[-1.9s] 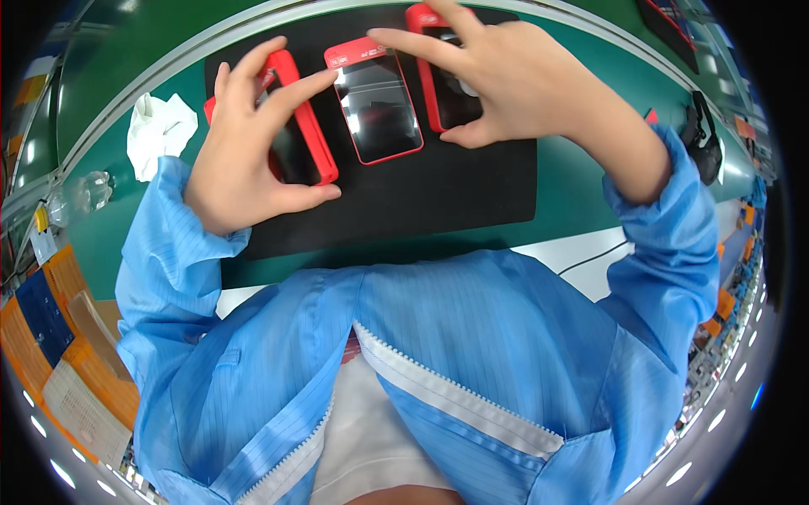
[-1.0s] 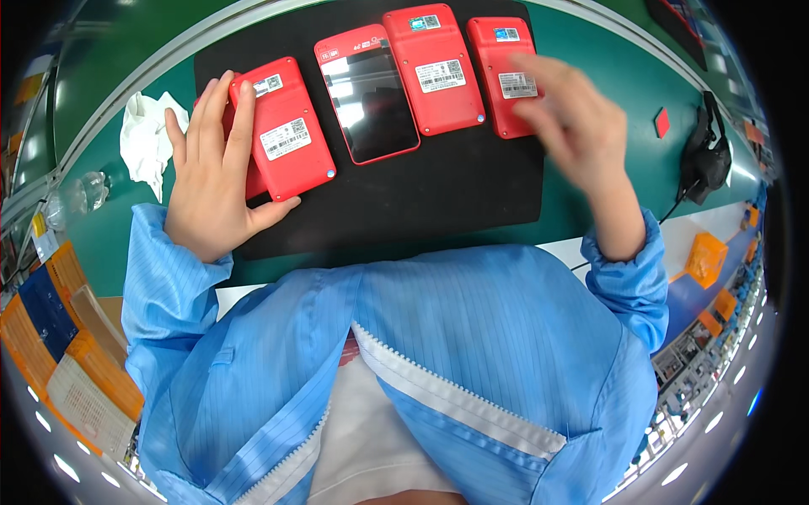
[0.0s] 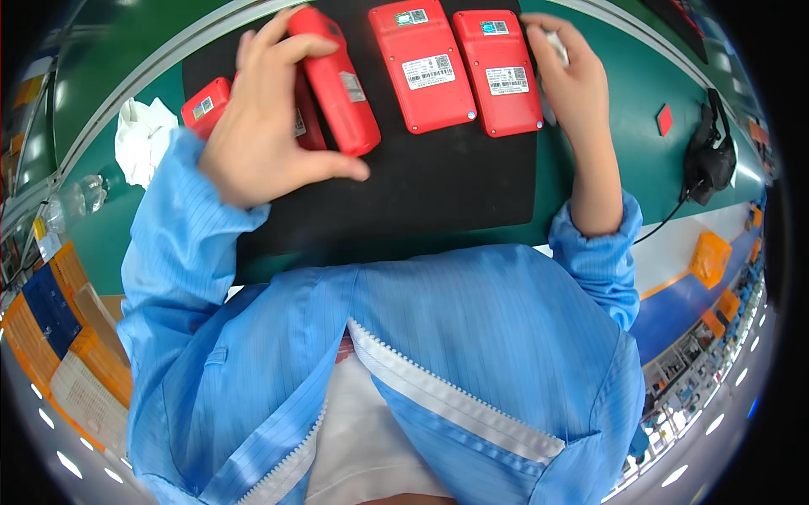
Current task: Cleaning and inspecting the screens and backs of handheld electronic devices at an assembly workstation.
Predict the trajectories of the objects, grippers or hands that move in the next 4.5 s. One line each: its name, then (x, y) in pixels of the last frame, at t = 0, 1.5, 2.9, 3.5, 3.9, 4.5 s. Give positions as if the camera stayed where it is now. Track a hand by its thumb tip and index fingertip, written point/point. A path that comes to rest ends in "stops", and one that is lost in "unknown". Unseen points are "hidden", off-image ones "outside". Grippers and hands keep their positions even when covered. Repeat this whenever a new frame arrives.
red handheld terminal: (212, 116) (235, 137) stops
red handheld terminal: (336, 83) (371, 78) stops
white wiping cloth: (554, 57) (569, 23) (353, 76) (373, 68) (356, 69) (391, 60)
left hand: (344, 160)/(325, 35) (176, 103)/(193, 78) (166, 121)/(182, 100) (167, 119)/(184, 96) (167, 125)/(181, 103) (170, 127)/(186, 102)
right hand: (539, 36)/(533, 17) (562, 11)/outside (391, 81)/(343, 68) (403, 79)/(357, 63) (398, 76)/(348, 65) (419, 60)/(374, 43)

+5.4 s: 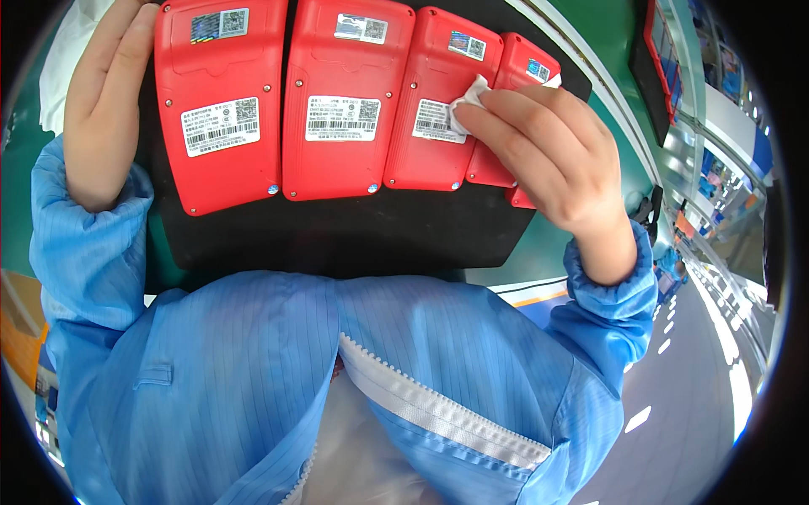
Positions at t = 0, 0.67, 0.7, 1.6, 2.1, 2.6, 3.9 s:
white wiping cloth: (470, 105) (428, 76) (445, 81) (501, 95) (486, 89) (465, 81) (491, 87)
right hand: (490, 139)/(474, 105) (469, 130)/(436, 88) (478, 135)/(444, 89) (525, 133)/(501, 95) (509, 130)/(486, 86) (494, 135)/(463, 90) (514, 135)/(492, 86)

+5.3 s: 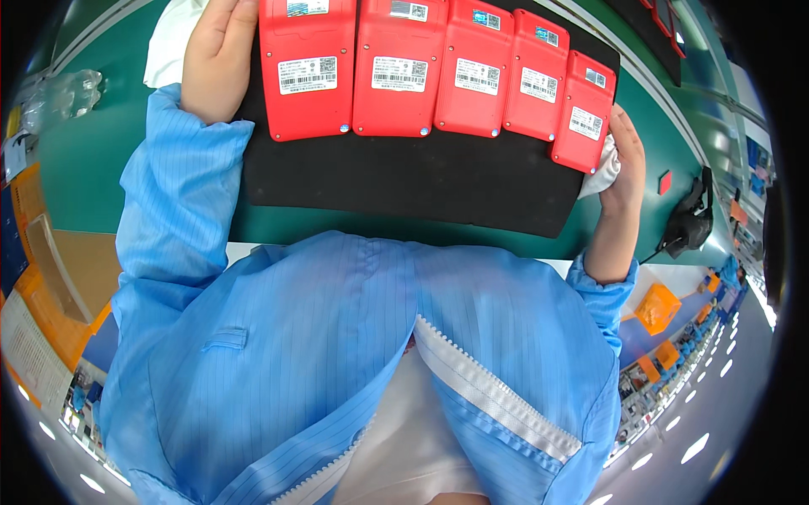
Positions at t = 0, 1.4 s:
red handheld terminal: (307, 57) outside
red handheld terminal: (399, 61) outside
red handheld terminal: (475, 68) outside
red handheld terminal: (536, 77) outside
red handheld terminal: (584, 112) (579, 4)
white wiping cloth: (603, 168) (583, 62)
black mat: (427, 121) outside
right hand: (615, 109)/(597, 100) outside

